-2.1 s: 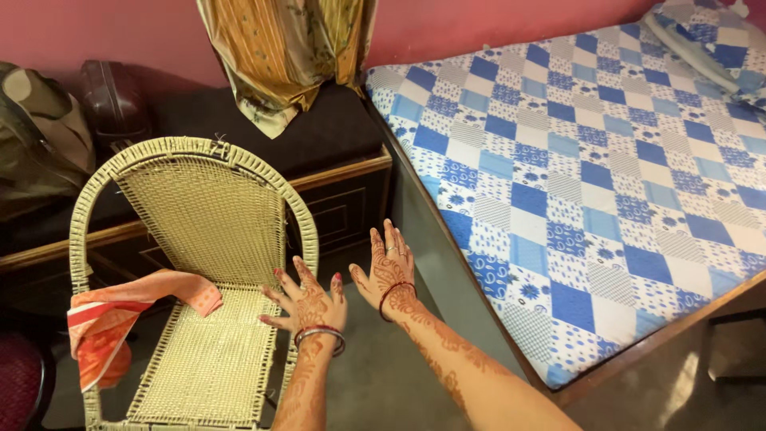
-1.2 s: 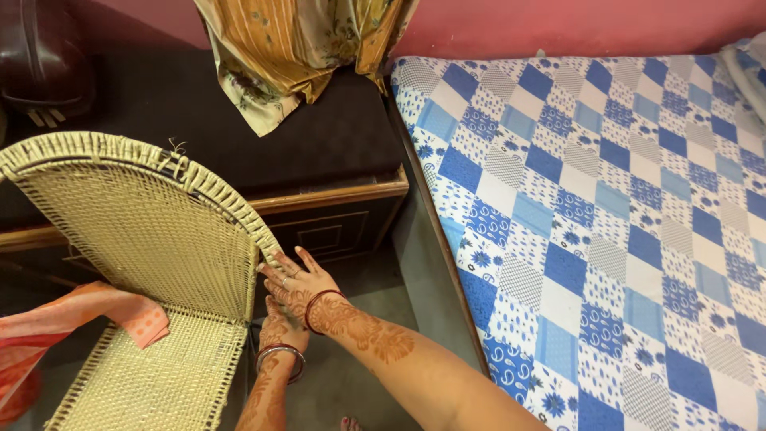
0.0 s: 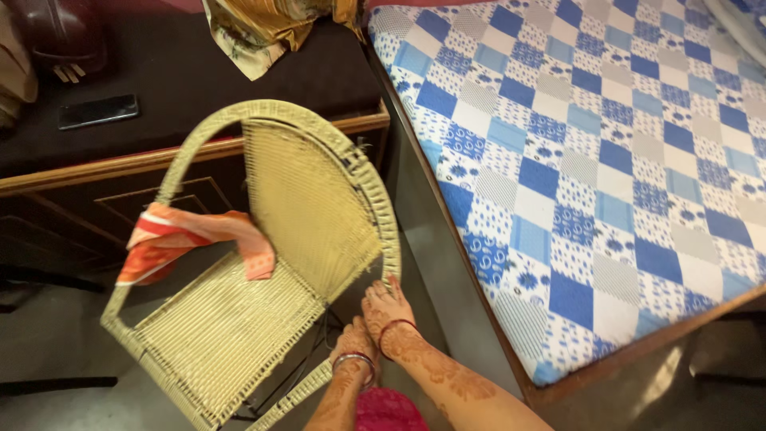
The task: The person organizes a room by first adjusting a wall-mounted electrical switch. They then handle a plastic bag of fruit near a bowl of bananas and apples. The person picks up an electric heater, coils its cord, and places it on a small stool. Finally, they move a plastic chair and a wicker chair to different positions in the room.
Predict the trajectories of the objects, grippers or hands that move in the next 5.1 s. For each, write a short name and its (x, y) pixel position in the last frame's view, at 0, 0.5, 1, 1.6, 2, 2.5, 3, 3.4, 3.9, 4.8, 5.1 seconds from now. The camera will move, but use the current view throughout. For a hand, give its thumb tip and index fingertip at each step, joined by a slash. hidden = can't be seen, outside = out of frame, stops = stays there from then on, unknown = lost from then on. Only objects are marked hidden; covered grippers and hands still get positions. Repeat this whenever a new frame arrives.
cream wicker chair: (275, 263) (340, 303) (399, 397) outside outside outside outside outside outside outside outside
orange patterned towel: (197, 236) (295, 252) (387, 338) (445, 427) outside outside outside outside outside outside outside
left hand: (369, 340)/(359, 326) outside/(391, 426) outside outside outside outside outside outside outside outside outside
right hand: (368, 313)/(369, 298) (411, 401)/(417, 393) outside outside outside outside outside outside outside outside outside

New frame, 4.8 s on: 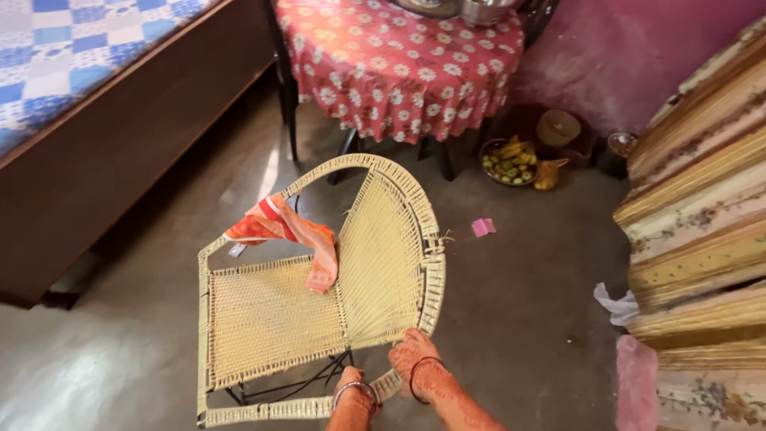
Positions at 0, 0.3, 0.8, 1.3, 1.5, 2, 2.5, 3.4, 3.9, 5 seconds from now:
cream wicker chair: (328, 297) (356, 282) (451, 264) (551, 268) (587, 271) (610, 270) (593, 267) (627, 270) (633, 268) (718, 272)
orange patterned towel: (290, 231) (326, 217) (433, 201) (552, 200) (592, 207) (619, 204) (619, 204) (638, 203) (641, 201) (595, 224)
left hand: (355, 368)/(360, 375) (385, 347)/(389, 355) (478, 331)/(481, 341) (571, 351)/(566, 358) (593, 359)/(585, 366) (599, 311)/(564, 283) (685, 291)/(658, 249) (722, 276)/(702, 274) (726, 273)/(698, 278) (646, 228)/(607, 210)
right hand: (405, 383)/(402, 368) (426, 355)/(426, 346) (532, 356)/(534, 336) (628, 372)/(631, 351) (664, 389)/(668, 369) (693, 321)/(703, 311) (725, 300)/outside (737, 280)/(762, 285) (747, 291)/outside (621, 249)/(621, 247)

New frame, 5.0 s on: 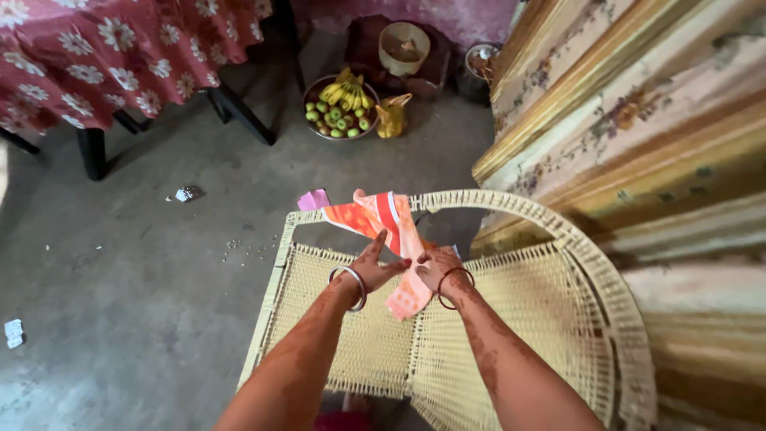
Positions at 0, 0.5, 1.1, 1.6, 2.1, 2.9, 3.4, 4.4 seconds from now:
orange patterned towel: (389, 237) (403, 236) (374, 238) (381, 259) (316, 226) (346, 311) (368, 297) (313, 386)
left hand: (411, 266)/(380, 230) (402, 257)/(372, 228) (352, 238)/(335, 237) (341, 227)/(370, 223) (342, 279)/(339, 225) (313, 262)/(329, 253) (324, 282)/(323, 268) (296, 380)/(306, 330)
right hand: (418, 271)/(423, 263) (412, 251)/(421, 242) (405, 228)/(402, 232) (415, 218)/(388, 224) (338, 267)/(394, 237) (356, 273)/(344, 256) (381, 212)/(367, 198) (340, 342)/(345, 305)

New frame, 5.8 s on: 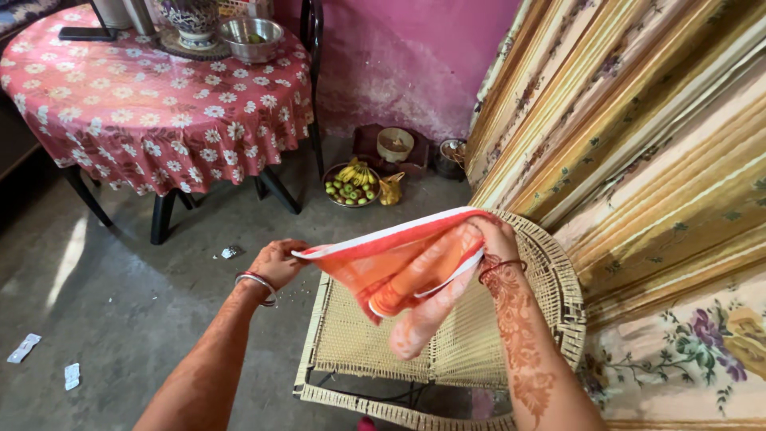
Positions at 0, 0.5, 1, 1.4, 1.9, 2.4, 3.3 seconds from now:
orange patterned towel: (401, 273) (341, 285) (287, 252) (281, 195) (242, 216) (172, 155) (216, 102)
left hand: (310, 260)/(307, 252) (311, 225)/(321, 222) (310, 188)/(307, 180) (243, 122)/(245, 123) (212, 187)/(194, 189) (174, 118)/(187, 111) (217, 53)/(225, 60)
right hand: (474, 220)/(469, 216) (356, 226)/(366, 231) (322, 194)/(325, 186) (333, 202)/(338, 197) (280, 160)/(282, 160) (204, 110)/(202, 83) (229, 50)/(233, 48)

